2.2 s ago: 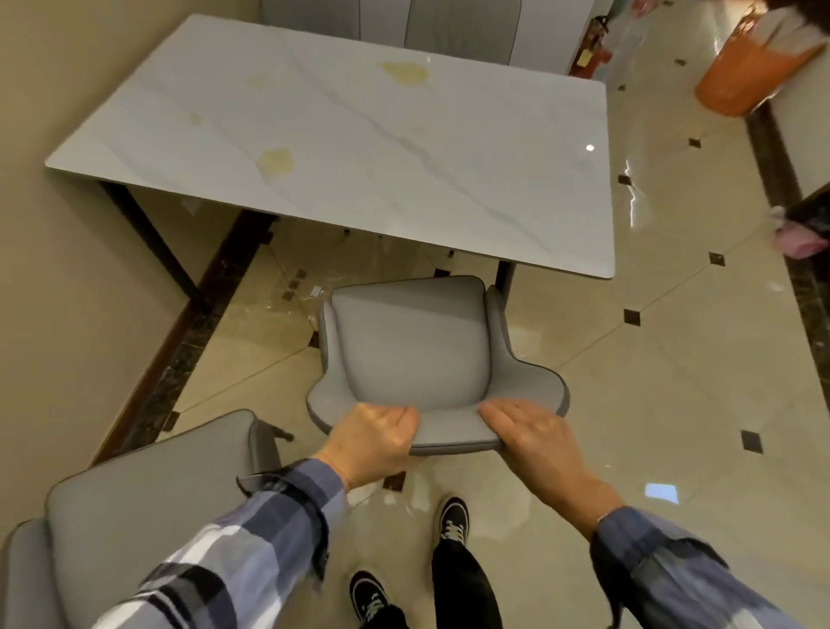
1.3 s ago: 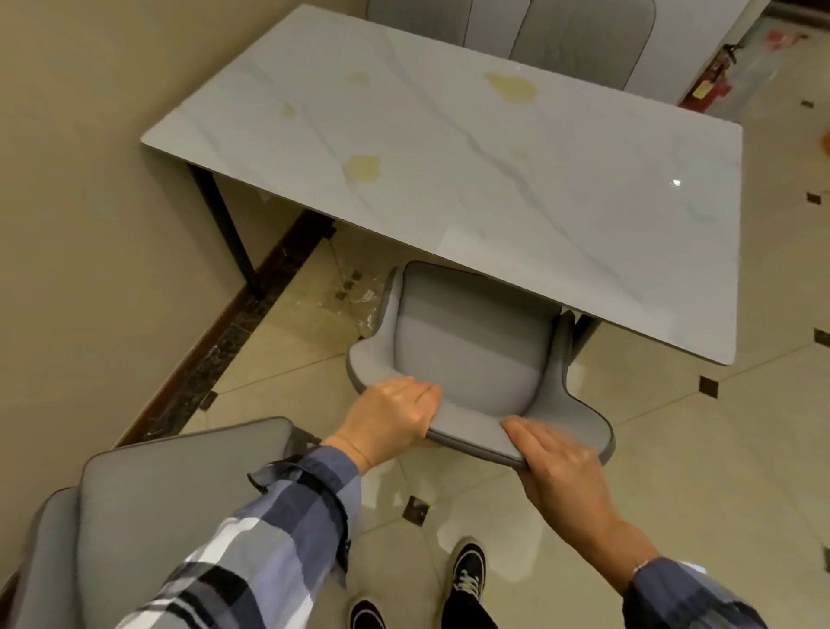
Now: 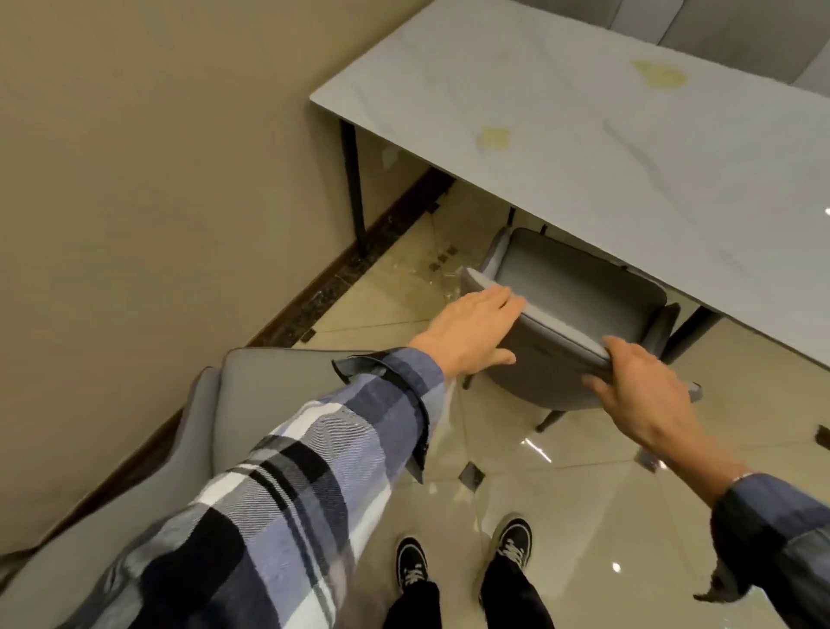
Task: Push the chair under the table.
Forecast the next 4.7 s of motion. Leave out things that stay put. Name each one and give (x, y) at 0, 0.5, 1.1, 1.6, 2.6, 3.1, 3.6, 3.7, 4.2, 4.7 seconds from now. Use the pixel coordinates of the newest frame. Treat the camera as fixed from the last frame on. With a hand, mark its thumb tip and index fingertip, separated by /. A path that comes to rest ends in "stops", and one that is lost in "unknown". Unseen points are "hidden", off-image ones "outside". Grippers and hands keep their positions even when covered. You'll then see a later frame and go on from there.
gray padded armchair with rounded back: (240, 421) (240, 421) (292, 460) (349, 402) (335, 338) (335, 351) (364, 331) (362, 330) (386, 294) (384, 266)
left hand: (512, 354)/(514, 297) (168, 554)/(171, 505) outside/(141, 582) (331, 507)/(311, 474) (229, 386)/(216, 354) (227, 378)/(223, 364) (223, 345)/(220, 332) (222, 335)/(222, 322) (302, 289)/(290, 274) (288, 221)/(290, 202)
right hand: (582, 377)/(596, 351) (193, 610)/(228, 520) (250, 625)/(223, 602) (402, 453)/(378, 439) (300, 394)/(299, 376) (272, 397)/(295, 372) (257, 381)/(281, 365) (255, 374)/(274, 353) (344, 307)/(351, 290) (325, 264)/(335, 248)

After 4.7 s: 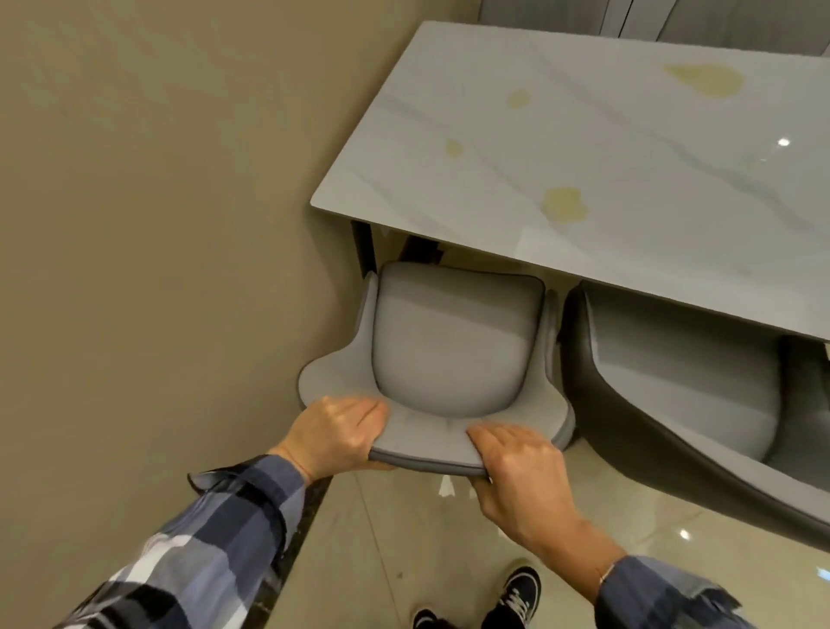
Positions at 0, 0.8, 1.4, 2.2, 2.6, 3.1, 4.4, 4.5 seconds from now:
gray padded armchair with rounded back: (444, 370) (429, 347) (448, 334) (451, 285) (452, 285) (449, 284) (434, 255) (431, 262)
left hand: (404, 446)/(383, 402) (377, 396)/(357, 374) (403, 376)/(391, 365) (431, 279)/(401, 262) (429, 278)/(406, 257) (405, 229)/(405, 247) (471, 291)/(468, 264) (489, 288)/(486, 269)
right hand: (474, 488)/(474, 454) (435, 449)/(438, 422) (476, 415)/(478, 387) (477, 298)/(475, 284) (470, 296)/(472, 277) (480, 237)/(511, 256) (497, 292)/(525, 262) (564, 329)/(599, 298)

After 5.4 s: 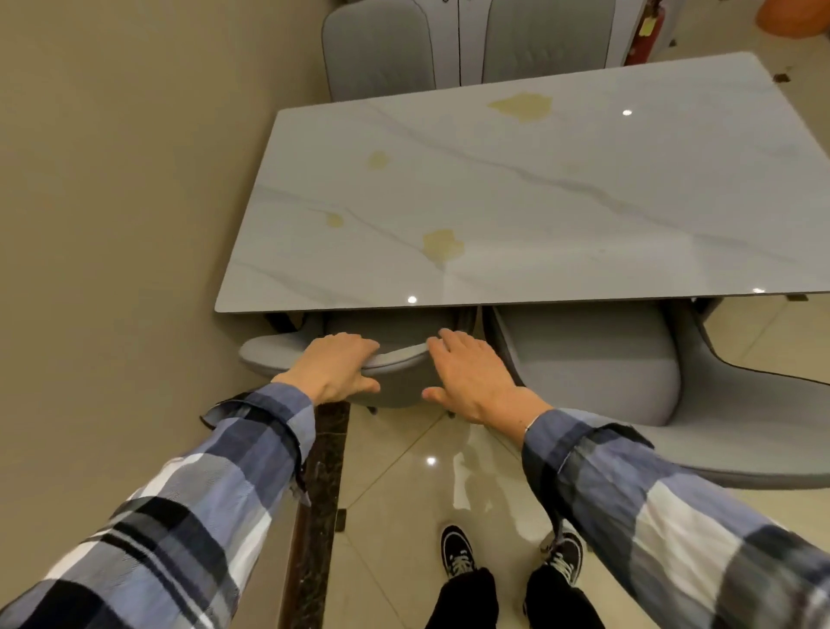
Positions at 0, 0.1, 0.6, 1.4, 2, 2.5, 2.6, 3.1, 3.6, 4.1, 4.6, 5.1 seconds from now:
gray padded armchair with rounded back: (635, 389) (635, 389) (635, 389) (687, 390) (649, 374) (630, 350) (635, 352) (642, 358) (662, 339) (618, 340) (637, 346) (643, 334)
gray padded armchair with rounded back: (376, 353) (361, 354) (359, 358) (376, 357) stops
left hand: (379, 385)/(371, 360) (346, 390)/(339, 363) (348, 386)/(334, 375) (704, 497)/(675, 443) (597, 419)/(598, 389) (597, 368)/(597, 346) (604, 374)/(605, 351) (619, 383)/(615, 358) (645, 355)/(637, 329) (605, 351)/(602, 328) (623, 362)/(628, 336) (795, 361)/(708, 327)
right hand: (421, 390)/(430, 342) (392, 389)/(394, 344) (393, 375)/(387, 363) (699, 418)/(707, 406) (701, 439)/(694, 412) (693, 394)/(684, 360) (702, 399)/(691, 361) (716, 404)/(710, 365) (735, 359)/(728, 330) (692, 363)/(683, 336) (722, 367)/(715, 340) (778, 365)/(757, 332)

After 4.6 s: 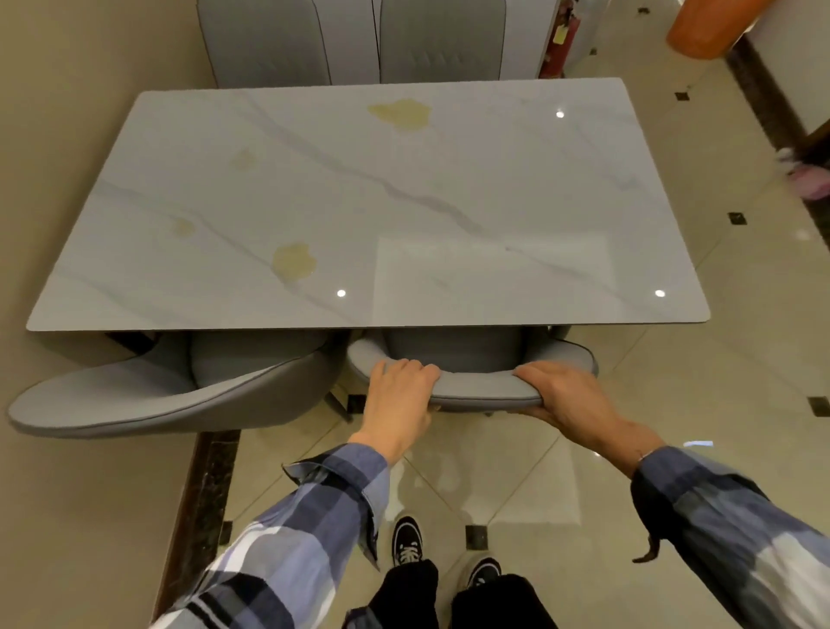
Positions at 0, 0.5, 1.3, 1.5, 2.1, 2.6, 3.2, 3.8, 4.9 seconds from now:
gray padded armchair with rounded back: (469, 376) (492, 364) (460, 325) stops
gray armless chair with squarish back: (441, 42) (441, 42) (441, 42) (441, 42) (441, 42) (441, 42) (441, 42) (441, 42) (452, 58)
left hand: (427, 403)/(436, 376) (554, 413)/(506, 369) (723, 205)/(709, 217) (732, 159)/(709, 177) (747, 62)/(736, 79) outside outside outside (493, 2)/(490, 9)
right hand: (510, 410)/(510, 382) (541, 416)/(540, 378) (804, 206)/(792, 183) (809, 141)/(795, 123) (806, 14)/(777, 8) outside outside outside (443, 1)/(448, 2)

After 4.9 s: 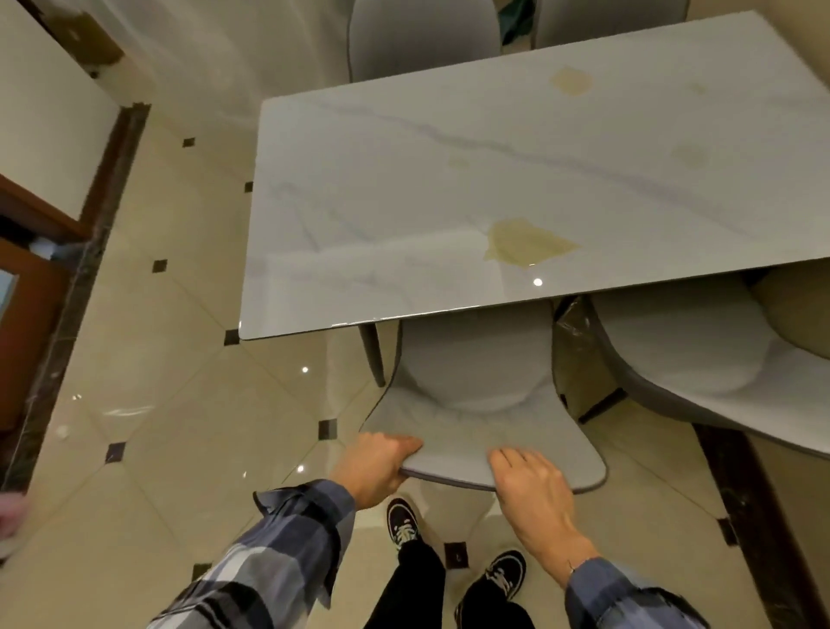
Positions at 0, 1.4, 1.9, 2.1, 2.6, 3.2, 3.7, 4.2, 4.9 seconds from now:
gray armless chair with squarish back: (477, 405) (466, 366) (466, 364) (463, 366) (448, 364) (464, 366) stops
gray armless chair with squarish back: (713, 370) (713, 370) (713, 370) (713, 370) (713, 370) (713, 370) outside (785, 350) (775, 350)
left hand: (413, 467)/(417, 457) (412, 405)/(416, 408) (408, 396)/(418, 387) (415, 397)/(418, 392) (531, 402)/(519, 352) outside outside (791, 404)/(787, 384) (767, 420)/(766, 402)
right hand: (518, 499)/(504, 478) (513, 405)/(507, 397) (517, 406)/(506, 392) (508, 394)/(500, 386) (545, 391)/(548, 359) outside outside outside outside

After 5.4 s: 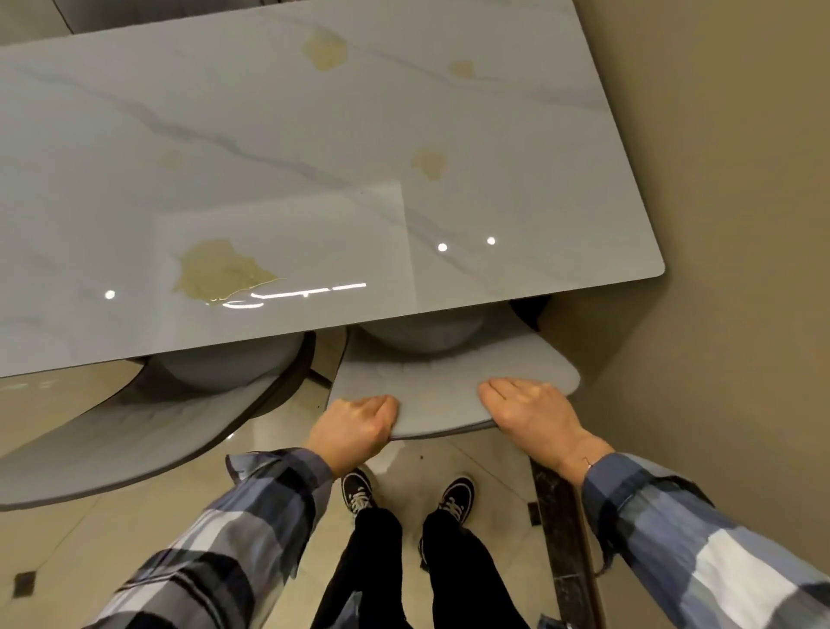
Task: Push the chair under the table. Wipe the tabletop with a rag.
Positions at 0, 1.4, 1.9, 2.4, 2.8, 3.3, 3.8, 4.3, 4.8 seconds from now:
gray armless chair with squarish back: (447, 370) (479, 357) (485, 355) (485, 367) (472, 384) (472, 384) hidden hidden hidden
left hand: (382, 421)/(383, 417) (438, 402)/(432, 393) (451, 408)/(443, 400) (449, 389)/(411, 401) (450, 428)/(431, 404) outside outside outside outside
right hand: (506, 405)/(495, 403) (537, 391)/(534, 372) (554, 397)/(544, 371) (552, 427)/(556, 361) (485, 462)/(528, 425) outside outside unknown

